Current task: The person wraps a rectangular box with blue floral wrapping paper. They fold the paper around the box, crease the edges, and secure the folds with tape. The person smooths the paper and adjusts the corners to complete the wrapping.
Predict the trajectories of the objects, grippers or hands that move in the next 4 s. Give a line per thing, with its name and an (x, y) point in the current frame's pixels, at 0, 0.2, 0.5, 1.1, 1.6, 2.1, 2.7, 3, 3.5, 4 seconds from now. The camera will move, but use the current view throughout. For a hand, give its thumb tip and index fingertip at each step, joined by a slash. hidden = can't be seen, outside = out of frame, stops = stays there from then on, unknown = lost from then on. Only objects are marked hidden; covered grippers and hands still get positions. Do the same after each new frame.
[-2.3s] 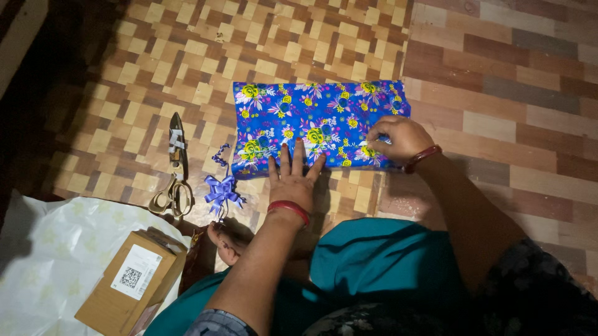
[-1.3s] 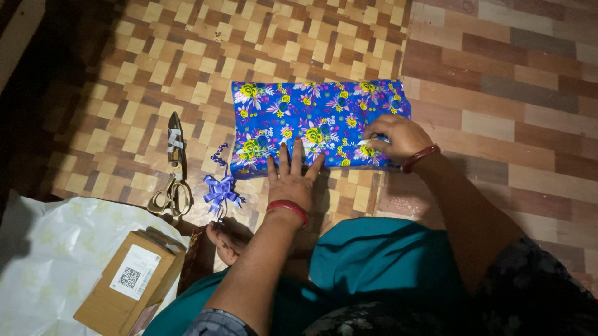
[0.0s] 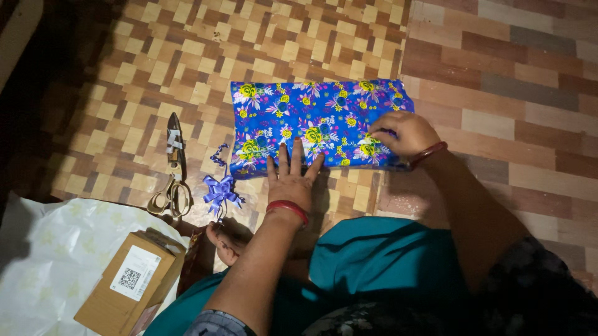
right hand: (374, 136)/(373, 131) (369, 141)/(369, 138) (367, 141)/(368, 138) (369, 140)/(371, 139) (377, 142)/(378, 128) (371, 141)/(373, 138) (375, 147)/(373, 143) (376, 149)/(374, 145) (388, 145)/(384, 134) (374, 148)/(373, 142)

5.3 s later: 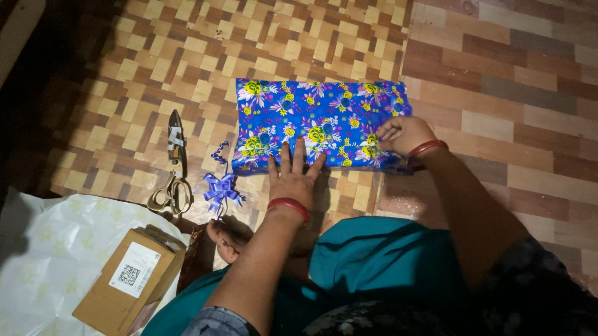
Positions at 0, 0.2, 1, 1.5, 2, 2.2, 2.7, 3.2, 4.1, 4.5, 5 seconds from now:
box wrapped in blue floral paper: (322, 125) (322, 125) (322, 125) (322, 125) (322, 125) (322, 125) (322, 125) (322, 125) (322, 130) (322, 131) (302, 108)
left hand: (306, 183)/(323, 152) (304, 184)/(324, 152) (306, 186)/(326, 153) (314, 180)/(304, 145) (311, 188)/(288, 144) (308, 184)/(288, 145) (304, 179)/(289, 140) (308, 187)/(290, 142) (333, 164)/(333, 169) (328, 159)/(328, 165) (305, 147)/(289, 140)
right hand: (377, 147)/(380, 137) (372, 138)/(379, 131) (354, 154)/(355, 149) (329, 173)/(324, 136) (381, 110)/(377, 103) (396, 115)/(389, 110) (377, 120)/(374, 115) (372, 124)/(374, 115) (323, 99)/(325, 86) (328, 99)/(329, 88) (336, 92)/(336, 73)

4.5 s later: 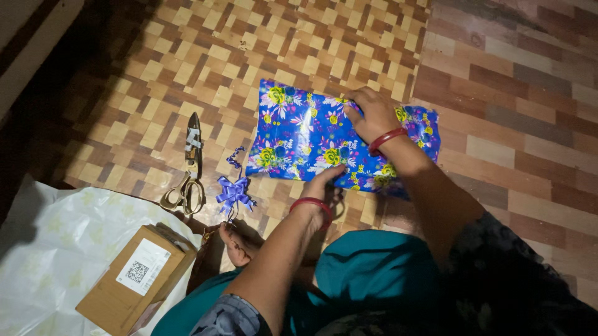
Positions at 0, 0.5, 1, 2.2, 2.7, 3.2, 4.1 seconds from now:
box wrapped in blue floral paper: (343, 140) (330, 115) (352, 104) (364, 137) (365, 138) (363, 135) (370, 137)
left hand: (342, 168)/(341, 174) (322, 154)/(305, 146) (335, 143)/(289, 112) (331, 172)/(293, 116) (334, 157)/(299, 119) (328, 151)/(303, 118) (340, 165)/(301, 118)
right hand: (347, 109)/(348, 98) (360, 103)/(363, 85) (397, 136)/(399, 121) (390, 167)/(389, 140) (387, 158)/(391, 124) (387, 148)/(401, 116) (336, 167)/(345, 111)

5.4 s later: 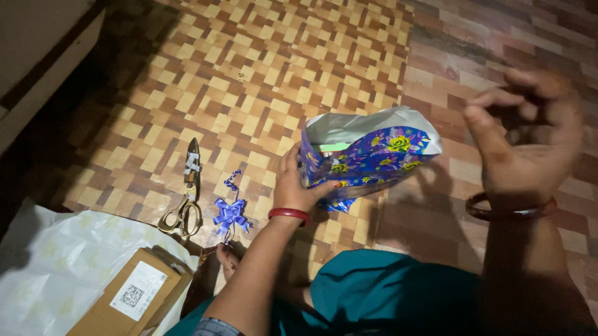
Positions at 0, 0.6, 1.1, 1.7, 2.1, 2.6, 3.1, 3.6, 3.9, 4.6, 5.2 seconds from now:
box wrapped in blue floral paper: (360, 159) (358, 158) (356, 159) (356, 158) (352, 157) (350, 156) (350, 157) (349, 153) stops
left hand: (337, 186)/(297, 143) (333, 185)/(293, 144) (331, 179)/(293, 143) (330, 178)/(292, 144) (327, 177)/(291, 145) (327, 172)/(294, 144) (328, 172)/(294, 142) (368, 210)/(375, 183) (361, 223)/(367, 171) (357, 221)/(366, 169) (354, 223)/(364, 172)
right hand: (471, 108)/(504, 83) (438, 159)/(448, 124) (395, 187)/(391, 145) (381, 176)/(384, 141) (378, 173)/(388, 135) (373, 165)/(389, 137) (375, 162)/(389, 139) (373, 163)/(391, 137) (376, 166)/(394, 127) (407, 143)/(409, 143) (415, 143)/(413, 141)

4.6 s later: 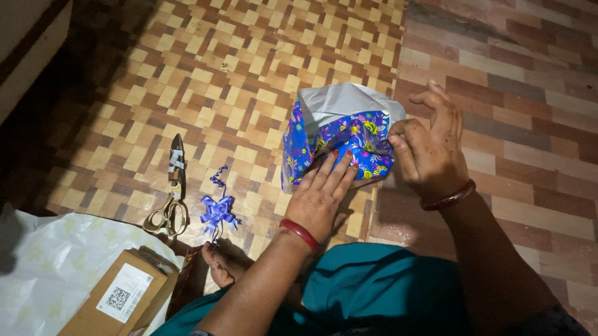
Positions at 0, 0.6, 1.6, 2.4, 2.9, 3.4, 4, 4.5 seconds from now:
left hand: (347, 216)/(355, 162) (345, 218)/(354, 165) (343, 208)/(352, 174) (337, 197)/(355, 163) (339, 203)/(354, 163) (343, 208)/(355, 163) (330, 204)/(328, 160) (280, 147)/(294, 109)
right hand: (395, 134)/(398, 134) (404, 134)/(402, 132) (355, 178)/(350, 166) (367, 148)/(391, 126) (384, 137)/(388, 134) (461, 122)/(459, 129) (356, 172)/(343, 160) (350, 176)/(341, 166)

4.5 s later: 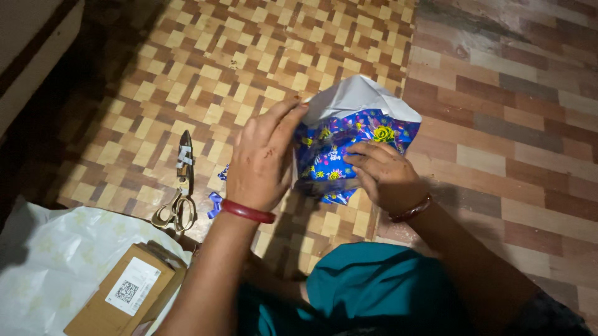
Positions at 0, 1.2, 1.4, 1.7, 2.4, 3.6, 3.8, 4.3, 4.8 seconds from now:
left hand: (289, 140)/(304, 101) (344, 193)/(347, 174) (339, 192)/(341, 164) (339, 186)/(342, 158) (342, 189)/(342, 155) (336, 197)/(347, 157) (336, 196)/(345, 156) (342, 196)/(344, 157) (356, 202)/(342, 152)
right hand: (358, 171)/(349, 161) (357, 171)/(349, 158) (358, 170)/(348, 156) (357, 172)/(348, 155) (355, 170)/(342, 146) (337, 127)/(323, 109) (340, 109)/(328, 94) (369, 177)/(356, 155) (357, 169)/(347, 146)

